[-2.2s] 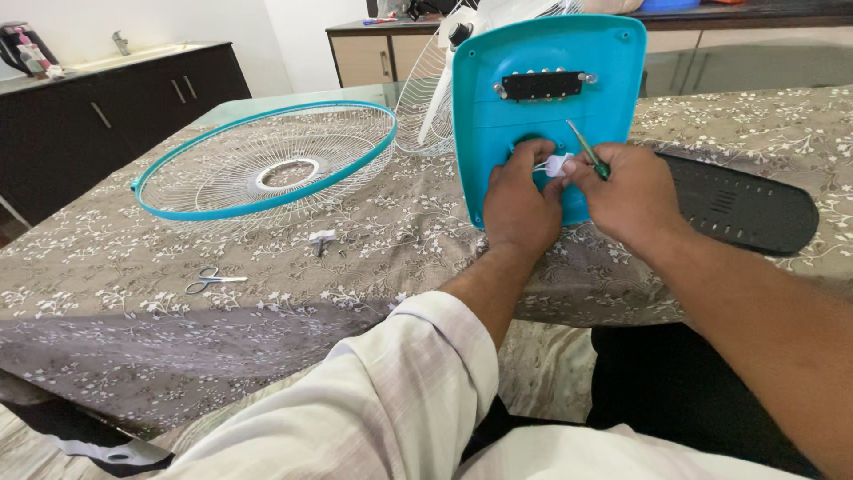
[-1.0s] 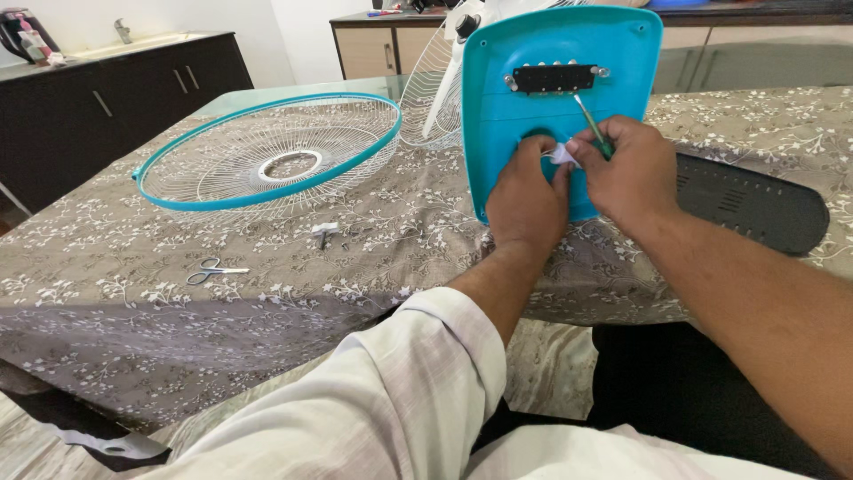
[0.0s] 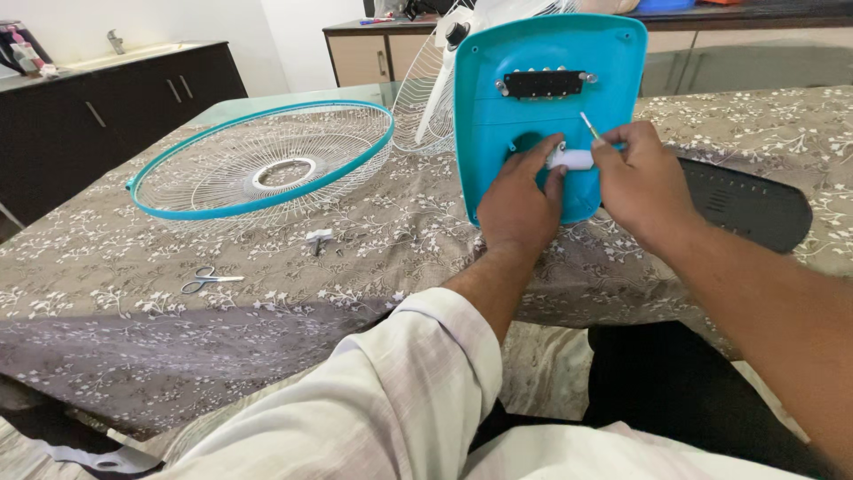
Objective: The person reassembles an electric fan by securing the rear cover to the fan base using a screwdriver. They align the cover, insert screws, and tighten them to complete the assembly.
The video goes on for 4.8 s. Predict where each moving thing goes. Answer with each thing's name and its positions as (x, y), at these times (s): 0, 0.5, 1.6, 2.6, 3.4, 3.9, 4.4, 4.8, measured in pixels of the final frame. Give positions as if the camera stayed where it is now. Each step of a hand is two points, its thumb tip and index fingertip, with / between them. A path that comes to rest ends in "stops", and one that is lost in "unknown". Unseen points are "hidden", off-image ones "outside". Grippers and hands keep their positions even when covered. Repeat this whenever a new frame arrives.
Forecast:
green screwdriver: (597, 136) (602, 170) (597, 178) stops
right hand: (597, 148)/(612, 139) (601, 180)/(597, 161) (590, 171)/(583, 180) (595, 177)/(581, 178) (594, 174)/(580, 179) (593, 163)/(585, 173) (593, 165)/(582, 172) (594, 161)/(588, 166)

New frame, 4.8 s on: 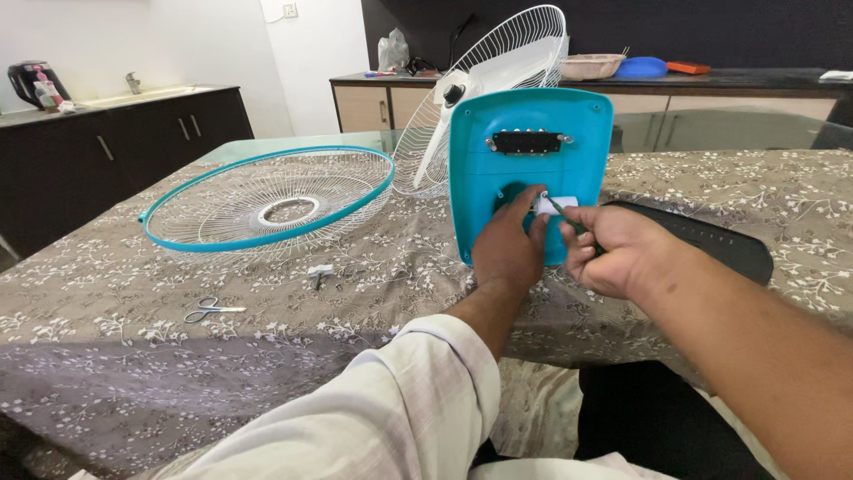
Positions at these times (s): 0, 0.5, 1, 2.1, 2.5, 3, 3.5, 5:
green screwdriver: (572, 223) (571, 226) (570, 223) (570, 231) (566, 228) (563, 227) (561, 227) (564, 259)
left hand: (547, 217)/(541, 187) (546, 219)/(542, 188) (552, 226)/(541, 187) (548, 231)/(539, 187) (551, 227)/(540, 187) (545, 231)/(540, 188) (548, 233)/(543, 188) (534, 260)/(518, 241)
right hand: (572, 213)/(567, 217) (567, 212)/(561, 218) (566, 210)/(561, 216) (555, 207)/(552, 215) (558, 215)/(552, 217) (563, 216)/(557, 219) (550, 206)/(549, 217) (573, 242)/(566, 255)

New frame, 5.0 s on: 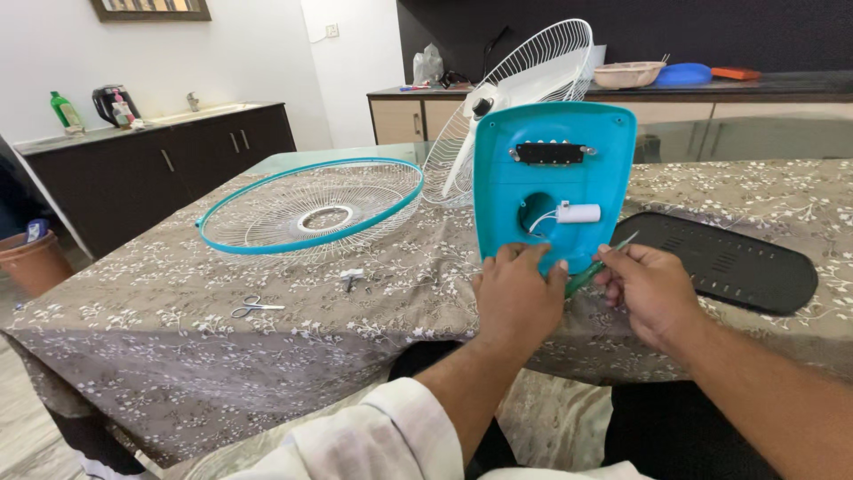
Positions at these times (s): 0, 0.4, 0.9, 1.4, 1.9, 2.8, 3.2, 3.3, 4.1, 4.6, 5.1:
green screwdriver: (594, 268) (581, 275) (432, 293) (393, 281) (396, 283) (402, 288) stops
black vented base cover: (713, 263) (713, 263) (713, 263) (713, 263) (713, 263) (700, 259) (695, 263) (699, 262) (733, 226) (589, 248) (543, 194)
left hand: (563, 268)/(547, 249) (570, 305)/(559, 300) (425, 289)/(416, 284) (396, 281)/(382, 283) (463, 294)/(445, 273) (544, 381)/(528, 303) (538, 377)/(526, 301) (539, 377)/(529, 301) (537, 372)/(526, 299) (570, 340)/(538, 279) (482, 256)/(463, 233)
right hand: (604, 251)/(597, 264) (587, 259)/(587, 275) (587, 264)/(586, 270) (587, 267)/(584, 271) (576, 272)/(577, 273) (673, 289)/(689, 296) (701, 309)/(706, 307) (708, 307)/(714, 306) (846, 194)/(819, 203) (689, 244)/(661, 247) (627, 253)/(623, 251)

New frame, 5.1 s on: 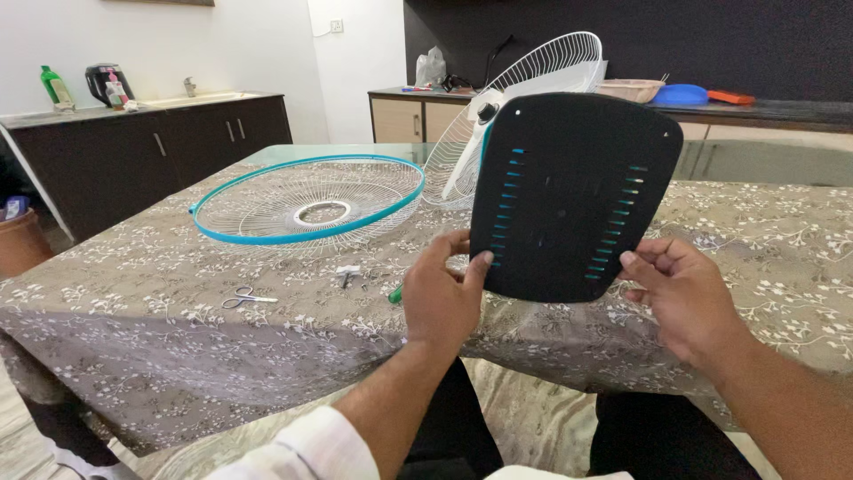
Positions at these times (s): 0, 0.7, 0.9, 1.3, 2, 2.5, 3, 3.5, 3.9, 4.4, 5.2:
black vented base cover: (570, 196) (560, 195) (565, 195) (560, 194) (564, 194) (562, 192) (552, 188) (563, 193) (562, 197) stops
left hand: (487, 257)/(468, 234) (481, 242)/(466, 240) (483, 244)/(469, 242) (491, 249)/(474, 252) (494, 248)/(474, 251) (494, 246)/(474, 230) (487, 241)/(471, 236) (491, 243)/(474, 241) (495, 250)/(476, 243) (498, 247)/(474, 230) (519, 125)/(508, 112)
right hand: (628, 262)/(625, 259) (613, 260)/(614, 247) (620, 262)/(616, 249) (629, 254)/(625, 240) (624, 264)/(627, 244) (607, 256)/(601, 255) (599, 251)/(597, 254) (603, 254)/(607, 259) (602, 258)/(602, 256) (597, 256)/(597, 245) (617, 119)/(610, 128)

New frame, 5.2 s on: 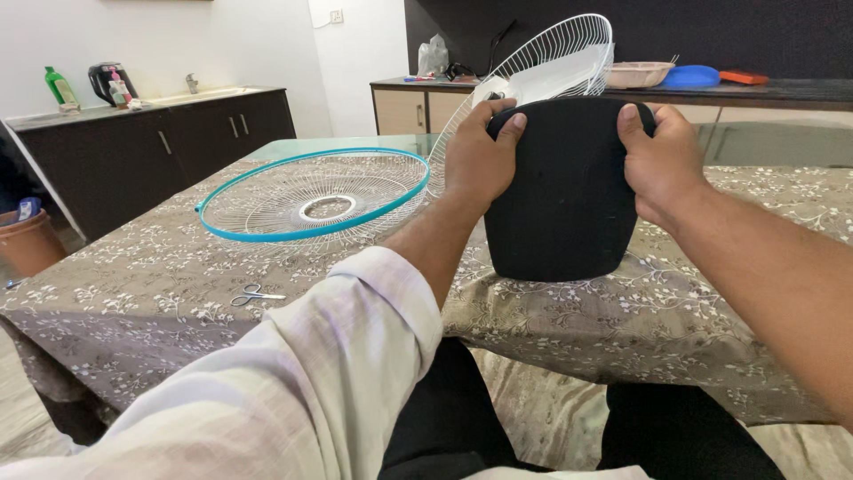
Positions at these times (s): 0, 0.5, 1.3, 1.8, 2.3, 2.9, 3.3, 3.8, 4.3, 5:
left hand: (522, 115)/(511, 101) (533, 192)/(495, 168) (523, 254)/(489, 229) (525, 231)/(495, 216) (526, 191)/(497, 174) (535, 104)/(518, 107) (526, 149)/(499, 137) (514, 210)/(488, 198) (509, 250)/(483, 230) (460, 243)/(451, 232)
right hand: (624, 105)/(617, 115) (620, 149)/(632, 141) (583, 254)/(608, 225) (590, 226)/(596, 214) (608, 189)/(617, 180) (623, 97)/(622, 105) (613, 133)/(620, 122) (600, 194)/(618, 185) (585, 262)/(598, 250) (591, 233)/(642, 211)

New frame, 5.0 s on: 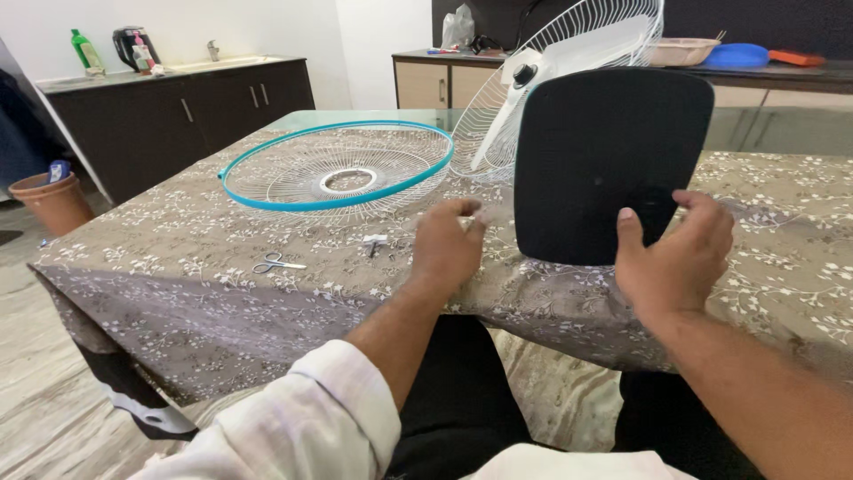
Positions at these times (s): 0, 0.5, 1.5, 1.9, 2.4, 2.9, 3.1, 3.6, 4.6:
left hand: (486, 218)/(477, 206) (380, 244)/(378, 241) (387, 252)/(382, 254) (376, 232)/(369, 236) (498, 225)/(498, 229) (523, 264)/(513, 244) stops
right hand: (624, 213)/(682, 192) (466, 274)/(458, 245) (464, 284)/(468, 278) (489, 272)/(491, 264) (532, 274)/(537, 268) (536, 270)/(539, 266) (526, 260)/(530, 261) (528, 261)/(547, 252) (530, 261)/(532, 251)

